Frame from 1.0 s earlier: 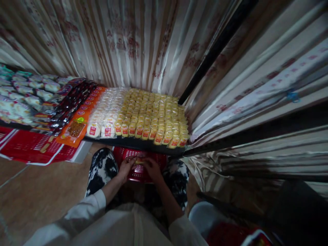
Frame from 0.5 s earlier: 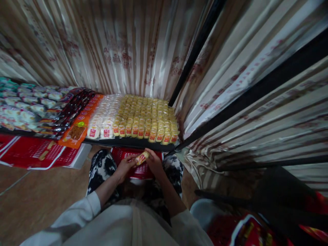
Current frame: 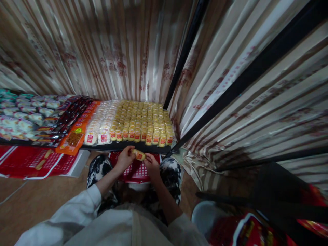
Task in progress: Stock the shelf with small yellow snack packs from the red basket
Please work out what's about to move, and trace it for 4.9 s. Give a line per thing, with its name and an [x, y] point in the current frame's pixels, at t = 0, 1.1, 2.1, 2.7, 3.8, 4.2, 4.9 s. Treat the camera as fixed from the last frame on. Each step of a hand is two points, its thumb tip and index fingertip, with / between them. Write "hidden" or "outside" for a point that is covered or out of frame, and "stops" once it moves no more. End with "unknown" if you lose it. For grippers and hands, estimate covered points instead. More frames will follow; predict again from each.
small yellow snack pack with red label: [138, 155] [137, 138] [137, 137] [138, 135] stops
left hand: [134, 154]/[135, 148] [142, 141]/[142, 133] [143, 140]/[143, 141] [144, 140]/[144, 141] [140, 142]/[142, 142] [139, 138]/[140, 138] [139, 137]/[139, 137]
right hand: [146, 159]/[145, 153] [152, 149]/[149, 140] [151, 149]/[149, 140] [153, 150]/[149, 140] [149, 147]/[145, 140] stops

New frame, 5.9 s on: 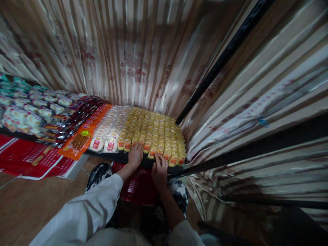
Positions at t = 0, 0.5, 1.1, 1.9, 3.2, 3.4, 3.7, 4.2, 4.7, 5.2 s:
left hand: [142, 148]/[143, 148] [135, 148]/[133, 147] [134, 146]/[133, 145] [128, 143]/[126, 142] [163, 163]/[165, 154] [163, 161]/[165, 155] [165, 160]/[165, 156] [167, 158]/[166, 155] [169, 160]/[168, 160] [145, 156]/[145, 156]
right hand: [156, 164]/[155, 154] [156, 164]/[154, 154] [156, 163]/[155, 154] [156, 163]/[154, 154] [168, 166]/[172, 156] [168, 166]/[172, 155] [168, 165]/[173, 155] [170, 162]/[171, 154] [173, 163]/[172, 158] [151, 163]/[150, 154]

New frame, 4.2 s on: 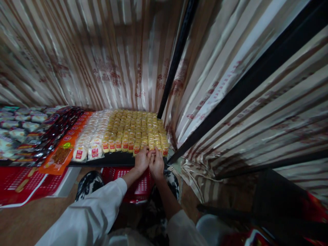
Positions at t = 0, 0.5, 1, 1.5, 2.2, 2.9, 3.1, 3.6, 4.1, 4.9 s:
small yellow snack pack with red label: hidden hidden [156, 154] [156, 154] [156, 154] [156, 153] [156, 153] [123, 156] [114, 149] [117, 148]
left hand: [151, 152]/[150, 149] [151, 153]/[151, 153] [127, 154]/[127, 154] [121, 148]/[122, 146] [122, 152]/[121, 154] [122, 152]/[121, 155] [122, 152]/[121, 155] [114, 156]/[116, 157] [111, 151]/[112, 149] [115, 149]/[114, 150]
right hand: [154, 155]/[154, 147] [156, 155]/[155, 150] [134, 159]/[133, 151] [125, 158]/[123, 149] [132, 161]/[130, 154] [153, 156]/[159, 150] [154, 156]/[160, 151] [121, 159]/[126, 151] [119, 158]/[118, 151] [123, 158]/[121, 150]

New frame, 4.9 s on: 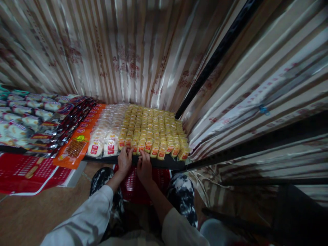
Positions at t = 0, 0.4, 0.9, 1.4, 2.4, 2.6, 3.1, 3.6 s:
small yellow snack pack with red label: [134, 148] [135, 147] [134, 149] [134, 149] [129, 152] [124, 146] stops
left hand: [132, 149]/[131, 150] [131, 151]/[130, 149] [149, 164]/[151, 163] [153, 162]/[156, 158] [129, 159]/[129, 157] [124, 152]/[124, 151] [125, 148]/[124, 144] [127, 149]/[123, 142]
right hand: [141, 160]/[139, 150] [149, 164]/[145, 156] [164, 160]/[167, 153] [163, 159]/[166, 154] [135, 161]/[133, 154] [133, 160]/[131, 152] [139, 159]/[136, 152] [139, 160]/[136, 152]

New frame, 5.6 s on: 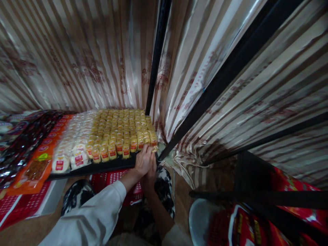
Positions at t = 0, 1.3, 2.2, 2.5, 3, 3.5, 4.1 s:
left hand: [152, 153]/[154, 151] [77, 157]/[80, 154] [87, 156]/[83, 147] [85, 156]/[83, 147] [86, 155]/[89, 145] [88, 156]/[85, 148] [90, 155]/[87, 148]
right hand: [144, 165]/[150, 156] [97, 169]/[90, 159] [97, 163]/[91, 155] [101, 163]/[93, 155] [102, 164]/[95, 156] [103, 165]/[95, 156] [105, 166]/[96, 158]

